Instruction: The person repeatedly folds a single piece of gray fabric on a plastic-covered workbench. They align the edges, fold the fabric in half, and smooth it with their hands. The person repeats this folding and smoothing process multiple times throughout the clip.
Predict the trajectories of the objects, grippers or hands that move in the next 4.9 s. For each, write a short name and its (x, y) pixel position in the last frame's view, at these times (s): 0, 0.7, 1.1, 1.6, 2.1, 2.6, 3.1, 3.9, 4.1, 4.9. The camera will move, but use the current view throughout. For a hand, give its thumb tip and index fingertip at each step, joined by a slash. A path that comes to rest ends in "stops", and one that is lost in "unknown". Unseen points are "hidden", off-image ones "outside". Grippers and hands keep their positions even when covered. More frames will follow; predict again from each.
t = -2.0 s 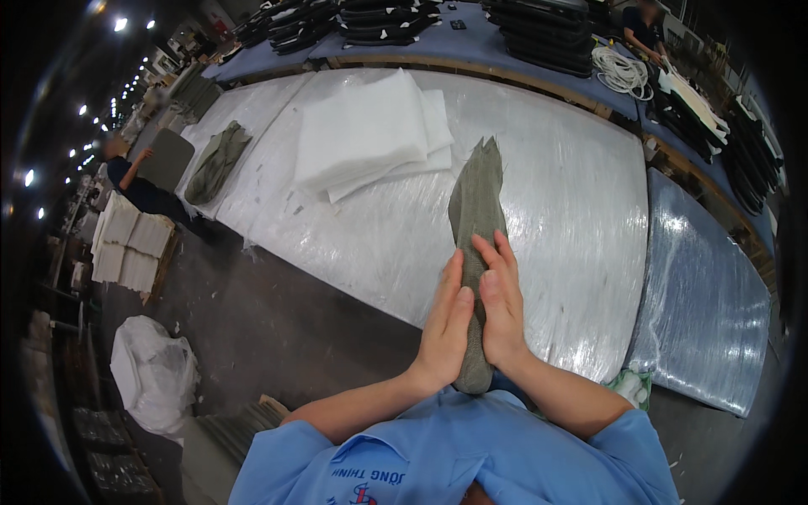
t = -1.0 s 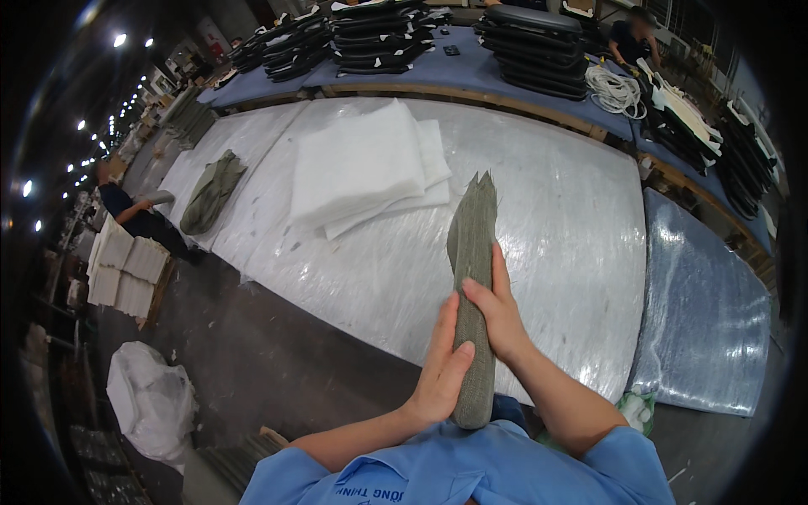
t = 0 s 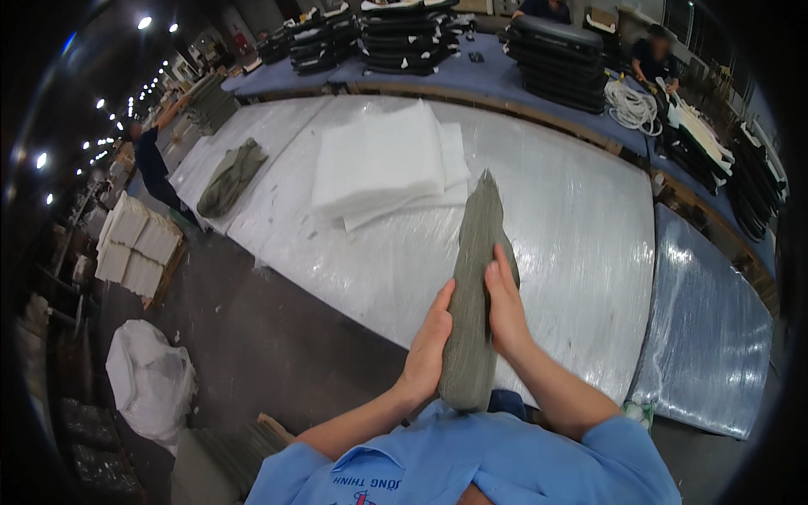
gray-green fabric cushion cover: (475, 293) (473, 290) (474, 290) (466, 294) (491, 295) (491, 289) (504, 285) (507, 276) (504, 279) (515, 279)
left hand: (449, 314)/(456, 286) (452, 322)/(450, 287) (440, 318)/(452, 290) (428, 331)/(443, 300) (454, 303)/(475, 288) (474, 312)/(468, 284) (492, 299)/(483, 275) (487, 252)/(494, 237) (485, 239)/(496, 229) (551, 260)/(529, 215)
right hand: (496, 265)/(498, 248) (464, 312)/(478, 267) (473, 316)/(489, 272) (468, 319)/(481, 278) (511, 313)/(511, 277) (501, 317)/(512, 275) (524, 296)/(527, 263) (532, 259)/(533, 235) (534, 247)/(527, 233) (556, 236)/(546, 218)

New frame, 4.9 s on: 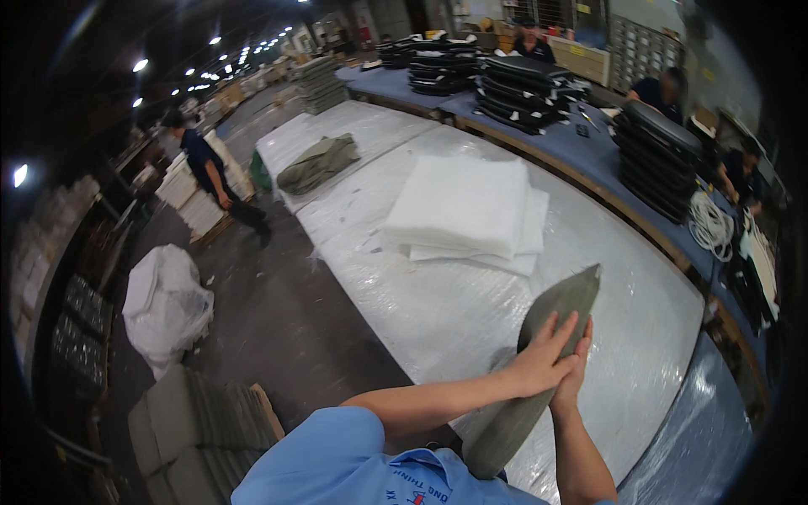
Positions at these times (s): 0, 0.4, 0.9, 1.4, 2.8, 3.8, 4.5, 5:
gray-green fabric cushion cover: (535, 366) (539, 365) (539, 360) (544, 362) (540, 362) (544, 366) (555, 334) (476, 342)
left hand: (575, 360)/(570, 310) (585, 280)/(567, 262) (564, 276)/(566, 273) (582, 273)/(583, 294) (585, 261)/(572, 272) (597, 288)/(593, 290) (513, 230)/(516, 239) (378, 311)/(407, 318)
right hand: (587, 338)/(584, 316) (602, 253)/(597, 250) (596, 276)/(587, 281) (603, 266)/(596, 282) (592, 281)/(575, 295) (619, 275)/(614, 283) (567, 396)/(615, 375) (518, 354)/(531, 317)

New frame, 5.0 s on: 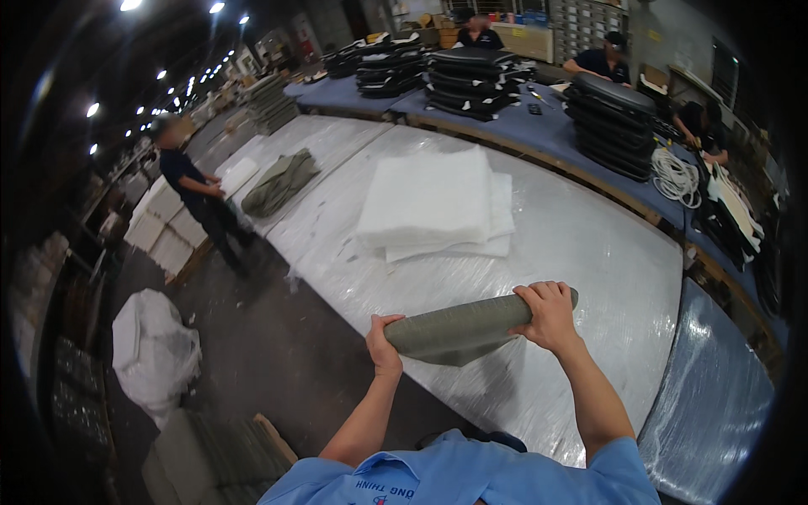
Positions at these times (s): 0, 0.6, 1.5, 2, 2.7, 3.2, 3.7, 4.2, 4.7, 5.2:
gray-green fabric cushion cover: (470, 327) (476, 372) (494, 376) (498, 343) (526, 323) (514, 346) (521, 352) (533, 352) (535, 350) (539, 349)
left hand: (371, 316)/(399, 318) (388, 351)/(408, 349) (372, 342)/(399, 353) (369, 345)/(387, 345) (498, 416)/(482, 356) (480, 446)/(473, 380) (543, 305)/(528, 285) (554, 254)/(560, 262) (556, 256)/(554, 261) (559, 248)/(551, 260)
right hand: (513, 331)/(518, 293) (553, 374)/(566, 353) (599, 365)/(571, 368) (615, 298)/(578, 311) (487, 371)/(480, 359) (542, 253)/(531, 251) (563, 252)/(544, 260) (567, 259)/(558, 267) (567, 260)/(565, 267) (577, 243)/(576, 265)

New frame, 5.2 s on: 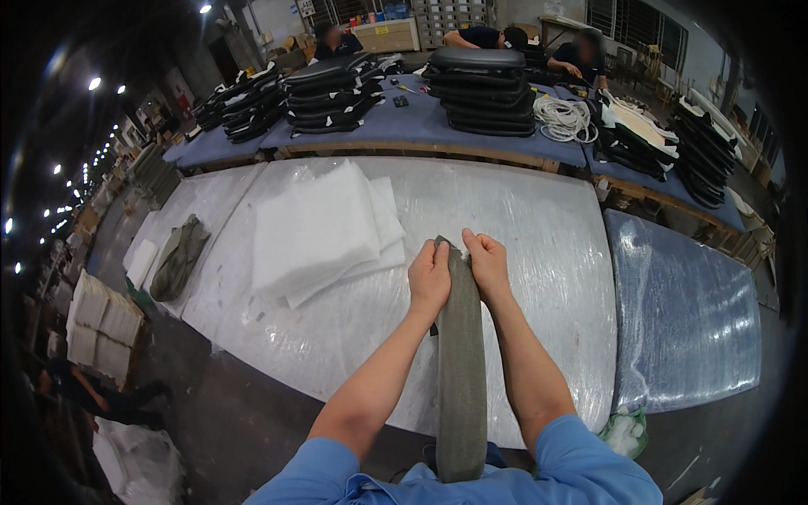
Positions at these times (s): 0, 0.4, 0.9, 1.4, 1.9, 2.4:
gray-green fabric cushion cover: (461, 353) (469, 355) (494, 356) (502, 333) stops
left hand: (445, 243)/(442, 258) (446, 238)/(446, 260) (485, 244)/(487, 267) (482, 249)/(485, 272) (486, 253)/(487, 271) (481, 249)/(485, 265)
right hand: (464, 231)/(471, 254) (475, 237)/(476, 262) (494, 235)/(500, 259) (508, 235)/(516, 262) (489, 238)/(510, 257) (486, 238)/(506, 250)

